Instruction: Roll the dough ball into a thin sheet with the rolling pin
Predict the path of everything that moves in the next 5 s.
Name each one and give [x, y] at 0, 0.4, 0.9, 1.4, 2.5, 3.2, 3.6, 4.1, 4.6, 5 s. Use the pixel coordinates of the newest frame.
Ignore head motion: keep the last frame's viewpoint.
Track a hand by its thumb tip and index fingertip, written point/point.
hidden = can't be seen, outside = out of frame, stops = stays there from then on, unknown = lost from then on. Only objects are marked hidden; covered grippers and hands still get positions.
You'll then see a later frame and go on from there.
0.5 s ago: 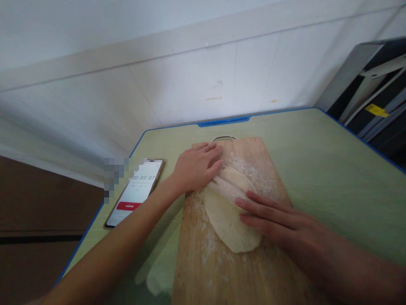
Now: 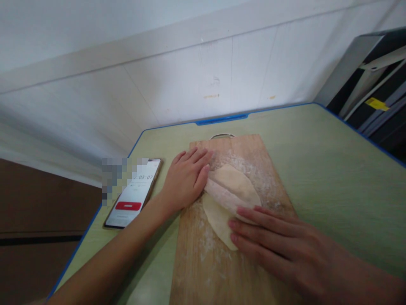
wooden rolling pin: [225, 198] [227, 194] [227, 194] [231, 189] [230, 194] [233, 188] [235, 188] [234, 189] [233, 190] [235, 186]
left hand: [208, 165]/[213, 153] [215, 158]/[219, 146] [213, 160]/[217, 149] [219, 157]/[222, 147] [217, 156]/[220, 149] [224, 154]/[227, 147] [226, 154]/[227, 145] [225, 154]/[227, 146] [223, 152]/[226, 144] [229, 149]/[230, 141]
right hand: [268, 248]/[228, 241] [277, 245]/[234, 236] [277, 244]/[234, 232] [280, 245]/[235, 235] [276, 239]/[236, 235] [267, 244]/[238, 238] [267, 250]/[240, 240] [266, 257]/[239, 243] [265, 248]/[238, 245] [275, 241]/[238, 239]

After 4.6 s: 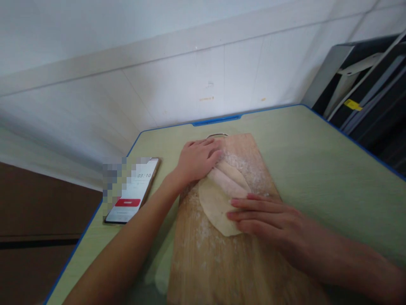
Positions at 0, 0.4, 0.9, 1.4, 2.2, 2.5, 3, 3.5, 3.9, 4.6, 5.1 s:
wooden rolling pin: [226, 184] [228, 181] [228, 182] [228, 180] [228, 180] [232, 175] [232, 174] [231, 175] [234, 175] stops
left hand: [218, 150]/[221, 143] [223, 148]/[225, 140] [224, 145]/[226, 140] [224, 144]/[225, 139] [223, 143]/[226, 142] [229, 142]/[229, 136] [227, 140]/[228, 138] [225, 138]/[227, 137] [224, 136]/[228, 133] stops
right hand: [253, 232]/[230, 232] [262, 226]/[230, 227] [263, 227]/[229, 228] [269, 225]/[233, 231] [264, 221]/[237, 230] [263, 221]/[233, 225] [267, 218]/[236, 224] [262, 217]/[236, 222] [261, 219]/[237, 222] [262, 223]/[236, 224] [264, 218]/[237, 219]

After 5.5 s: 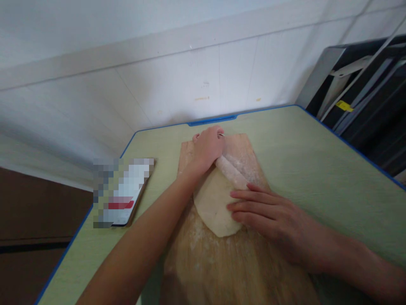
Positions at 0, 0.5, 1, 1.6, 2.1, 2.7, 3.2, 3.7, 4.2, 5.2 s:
wooden rolling pin: [231, 173] [229, 170] [232, 169] [233, 170] [231, 171] [234, 169] [234, 169] [222, 176] [218, 187] [223, 185]
left hand: [218, 136]/[224, 133] [217, 135]/[223, 130] [217, 135]/[224, 131] [219, 136]/[225, 133] [215, 137]/[221, 135] [216, 135]/[222, 128] [218, 134]/[224, 133] [196, 148]/[209, 142] [192, 149]/[194, 147] [205, 148]/[216, 140]
right hand: [257, 219]/[230, 219] [256, 218]/[230, 217] [257, 215]/[231, 213] [257, 213]/[231, 212] [263, 211]/[232, 214] [265, 211]/[234, 210] [258, 213]/[231, 211] [255, 223]/[230, 225] [244, 263]/[218, 247] [246, 272]/[219, 255]

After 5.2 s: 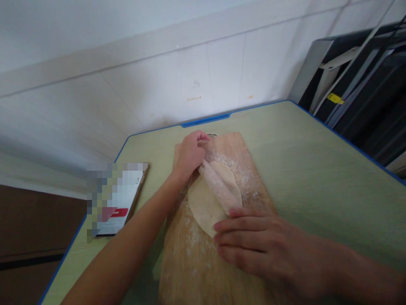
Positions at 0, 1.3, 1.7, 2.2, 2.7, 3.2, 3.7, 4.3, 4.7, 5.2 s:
left hand: [200, 149]/[211, 141] [199, 149]/[210, 142] [201, 148]/[211, 141] [200, 147]/[210, 142] [205, 146]/[213, 143] stops
right hand: [243, 278]/[217, 260] [242, 266]/[220, 254] [242, 264]/[221, 254] [239, 261]/[220, 254] [236, 258]/[222, 254] [236, 258]/[223, 254] [237, 261]/[224, 256] [243, 264]/[223, 256] [242, 260]/[221, 252] [244, 260]/[222, 252]

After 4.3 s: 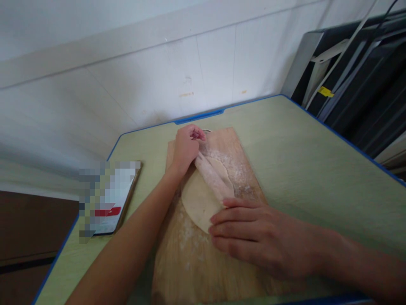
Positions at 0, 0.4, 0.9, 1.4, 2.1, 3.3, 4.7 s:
wooden rolling pin: [213, 180] [214, 179] [214, 177] [217, 173] [215, 177] [220, 173] [218, 172]
left hand: [197, 143]/[206, 138] [198, 142]/[207, 137] [199, 142]/[208, 138] [203, 138]/[211, 136] [199, 141]/[208, 138] [206, 136]/[215, 134] [212, 128]/[213, 131]
right hand: [233, 255]/[215, 248] [232, 250]/[213, 245] [234, 251]/[214, 244] [231, 245]/[214, 241] [232, 248]/[214, 243] [230, 246]/[214, 241] [230, 240]/[216, 235]

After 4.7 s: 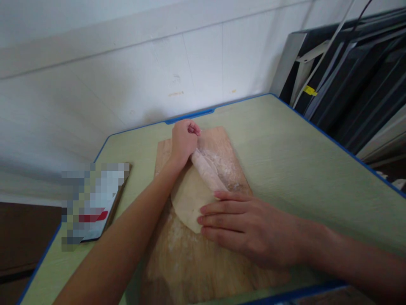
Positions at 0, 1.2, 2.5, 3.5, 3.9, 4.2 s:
wooden rolling pin: [207, 173] [209, 171] [215, 169] [224, 167] [208, 170] [197, 177]
left hand: [202, 128]/[203, 131] [211, 125]/[206, 122] [201, 130]/[209, 127] [216, 126]/[222, 125] [194, 136]/[202, 130] [182, 142]/[191, 134]
right hand: [217, 240]/[204, 236] [219, 239]/[205, 234] [221, 228]/[206, 227] [223, 223]/[205, 219] [221, 236]/[203, 228] [217, 284]/[197, 255]

